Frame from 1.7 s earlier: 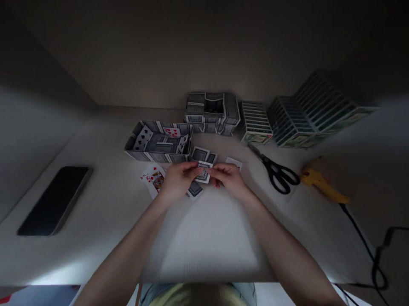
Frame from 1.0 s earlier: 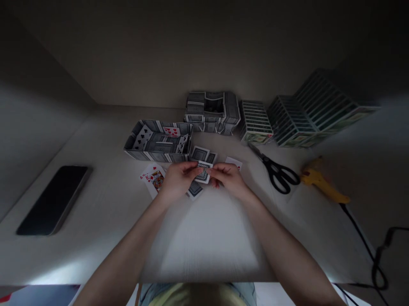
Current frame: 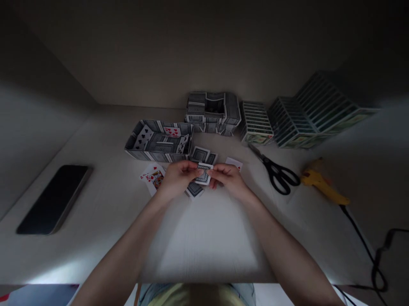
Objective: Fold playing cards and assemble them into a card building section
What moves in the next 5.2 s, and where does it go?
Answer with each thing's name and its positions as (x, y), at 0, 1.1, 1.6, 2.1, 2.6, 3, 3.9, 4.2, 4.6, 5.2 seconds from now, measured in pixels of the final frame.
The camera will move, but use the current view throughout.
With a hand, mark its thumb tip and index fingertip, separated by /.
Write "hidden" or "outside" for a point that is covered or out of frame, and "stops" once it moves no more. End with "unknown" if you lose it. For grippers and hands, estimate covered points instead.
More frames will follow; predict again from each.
folded playing card with dark patterned back: (204, 174) (203, 176) (203, 176) (204, 176) (204, 177) (207, 177) (213, 171) (212, 164) (211, 171) (211, 173)
left hand: (204, 171)/(200, 169) (204, 171)/(197, 171) (204, 171)/(196, 173) (203, 163)/(201, 172) (202, 164)/(200, 174) (204, 165)/(203, 178) (211, 171)/(207, 187) (208, 168)/(206, 178) stops
right hand: (208, 172)/(210, 180) (208, 171)/(209, 180) (207, 172)/(210, 182) (208, 172)/(211, 182) (209, 172)/(211, 183) (210, 172)/(213, 180) (217, 166)/(218, 171) (218, 164)/(216, 169) (214, 166)/(213, 165) (212, 169)/(213, 169)

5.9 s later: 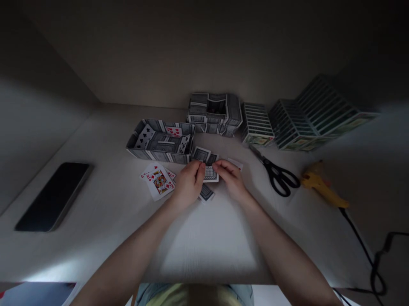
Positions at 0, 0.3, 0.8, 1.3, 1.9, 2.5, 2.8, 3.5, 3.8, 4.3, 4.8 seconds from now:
right hand: (214, 166)/(213, 171) (212, 169)/(213, 175) (212, 169)/(217, 177) stops

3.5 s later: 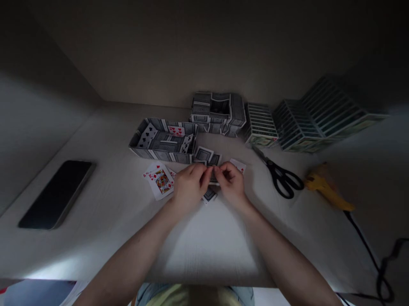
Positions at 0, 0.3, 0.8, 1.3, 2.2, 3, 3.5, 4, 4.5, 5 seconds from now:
folded playing card with dark patterned back: (213, 177) (213, 174) (213, 174) (213, 174) (203, 164) (203, 164) (203, 164) hidden hidden hidden
red diamond face card: (162, 180) (162, 180) (162, 180) (162, 180) (162, 179) (169, 175) (169, 172) (207, 178) (211, 164) (208, 164)
left hand: (210, 171)/(207, 177) (206, 164)/(203, 175) (207, 163)/(206, 175) (207, 166)/(202, 177) (166, 189)/(157, 166) (172, 170)/(165, 169) (169, 163)/(168, 167) (205, 165)/(206, 166) (208, 168)/(210, 152) (219, 176)/(205, 148)
right hand: (215, 168)/(219, 176) (220, 166)/(222, 174) (221, 167)/(224, 176) (218, 166)/(221, 175) (220, 162)/(220, 160) (217, 164)/(216, 163) (217, 164)/(216, 164) (214, 172)/(214, 160) (216, 173)/(218, 168) (216, 176)/(216, 169)

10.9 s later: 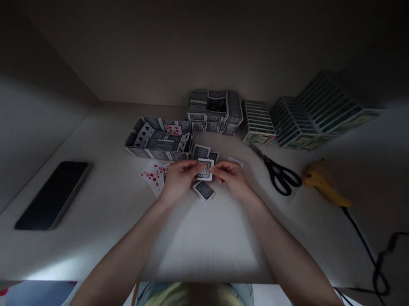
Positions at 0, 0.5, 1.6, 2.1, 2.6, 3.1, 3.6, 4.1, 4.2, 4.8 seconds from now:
left hand: (206, 164)/(204, 164) (206, 164)/(205, 164) (205, 165)/(199, 170) (203, 159)/(201, 168) (200, 161)/(196, 173) (200, 162)/(198, 175) (205, 164)/(203, 174) (207, 165)/(206, 174) stops
right hand: (210, 169)/(213, 173) (211, 169)/(213, 174) (210, 170)/(213, 174) (210, 169)/(212, 173) (209, 171)/(212, 175) (210, 171)/(213, 175) (215, 166)/(216, 170) (216, 164)/(218, 168) stops

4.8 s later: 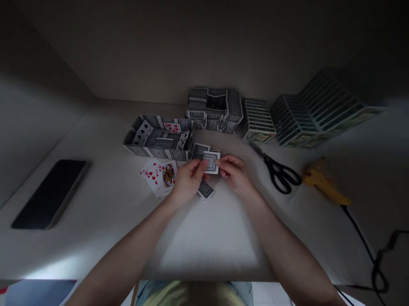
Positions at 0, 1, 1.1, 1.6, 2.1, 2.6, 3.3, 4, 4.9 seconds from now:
red diamond face card: (211, 163) (212, 161) (213, 160) (208, 162) (208, 166) (207, 173) (208, 175) (208, 176) (205, 180)
left hand: (208, 164)/(207, 172) (207, 163)/(207, 177) (203, 160)/(206, 176) (200, 157)/(204, 168) (203, 160)/(205, 168) (204, 162)/(202, 174) (203, 160)/(206, 171) (205, 163)/(206, 173) (209, 164)/(210, 178)
right hand: (217, 162)/(219, 165) (218, 161)/(220, 165) (219, 160)/(220, 164) (215, 166)/(214, 161) (214, 162)/(215, 164) (213, 166)/(213, 168) (214, 164)/(215, 170) (214, 166)/(214, 170) (211, 170)/(210, 172)

